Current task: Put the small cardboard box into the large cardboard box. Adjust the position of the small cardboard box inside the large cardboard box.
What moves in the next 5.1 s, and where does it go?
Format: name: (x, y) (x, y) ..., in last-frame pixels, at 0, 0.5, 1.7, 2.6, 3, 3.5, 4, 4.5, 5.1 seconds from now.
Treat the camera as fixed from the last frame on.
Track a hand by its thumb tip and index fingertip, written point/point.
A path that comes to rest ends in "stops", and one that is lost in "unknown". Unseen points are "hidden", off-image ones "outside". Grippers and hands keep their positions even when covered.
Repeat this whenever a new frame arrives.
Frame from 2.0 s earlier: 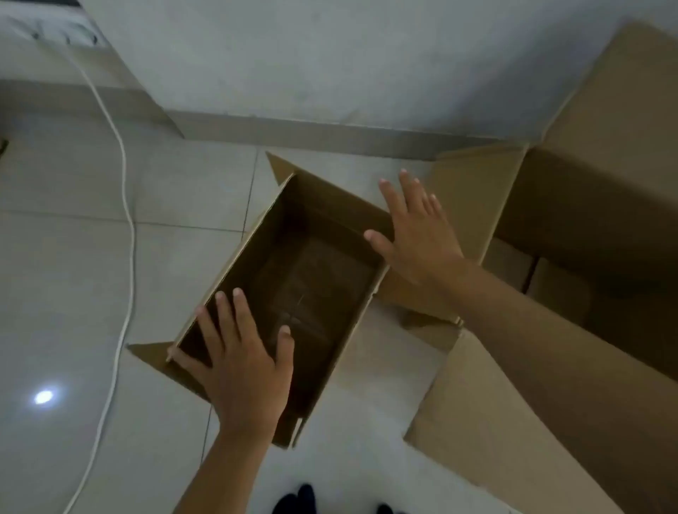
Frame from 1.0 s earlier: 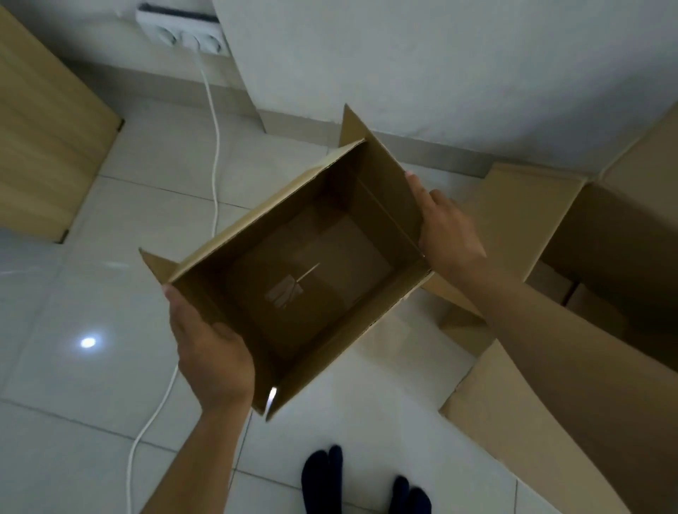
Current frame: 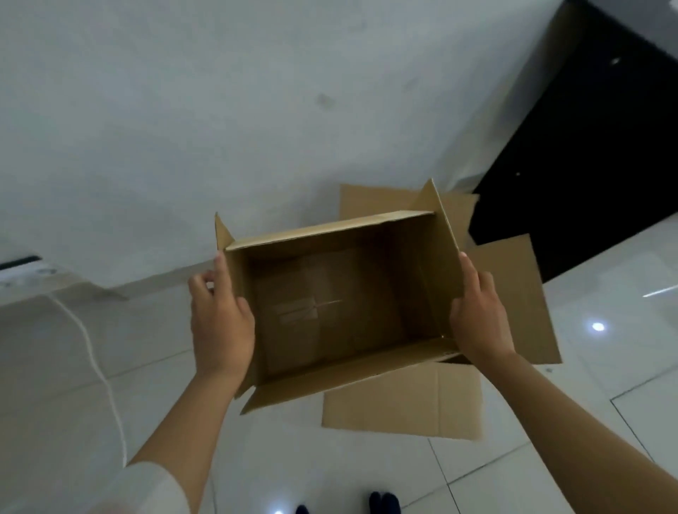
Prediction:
small cardboard box: (339, 299) (426, 297) (403, 322) (405, 316) (400, 313) (394, 310) (392, 315) (393, 308) (390, 305)
left hand: (235, 296)/(219, 247) (365, 253)/(362, 222) (364, 304)/(353, 282) (389, 283)/(380, 255) (383, 282)/(379, 254) (372, 303)/(361, 275) (374, 309)/(366, 282) (376, 285)/(368, 257) (376, 290)/(370, 262)
right hand: (458, 294)/(462, 249) (516, 317)/(524, 288) (464, 335)/(476, 315) (423, 341)/(434, 313) (423, 342)/(435, 314) (445, 329)/(470, 312) (441, 331)/(460, 312) stops

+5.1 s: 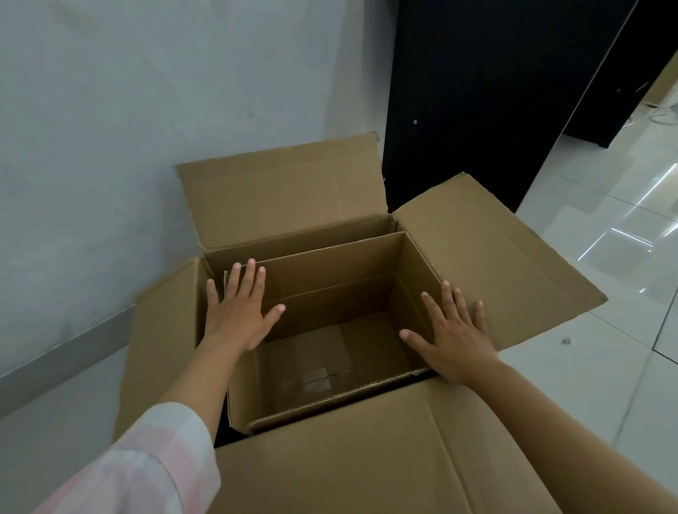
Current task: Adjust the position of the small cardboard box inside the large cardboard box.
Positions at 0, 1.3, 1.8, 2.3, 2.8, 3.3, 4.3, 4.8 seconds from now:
small cardboard box: (331, 331) (348, 267) stops
large cardboard box: (323, 326) (331, 302) (334, 264) (340, 245) (335, 251) (344, 243) (357, 220) (361, 205)
left hand: (282, 300)/(260, 261) (267, 340)/(233, 315) (291, 296)/(256, 281) (258, 222)/(226, 215) (215, 201)/(201, 208) (251, 206)/(210, 205) (283, 229)/(253, 218) (296, 213)/(270, 203)
right hand: (403, 325)/(424, 285) (396, 336)/(397, 292) (400, 271)/(397, 251) (422, 210)/(456, 193) (432, 202)/(477, 187) (413, 213)/(456, 178) (417, 213)/(434, 196) (418, 198)/(427, 185)

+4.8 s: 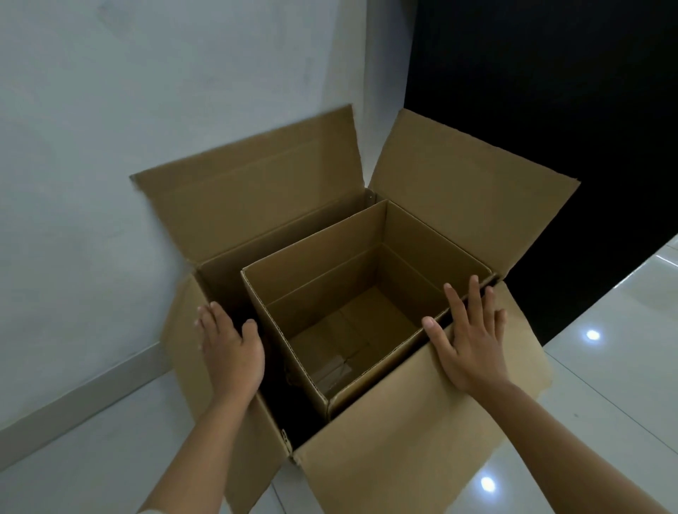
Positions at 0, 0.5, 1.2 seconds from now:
large cardboard box: (341, 313) (350, 291) (354, 286)
left hand: (246, 317)/(211, 298) (261, 295)/(228, 276) (275, 304)/(241, 285)
right hand: (429, 320)/(446, 279) (433, 296)/(449, 259) (423, 305)/(431, 263)

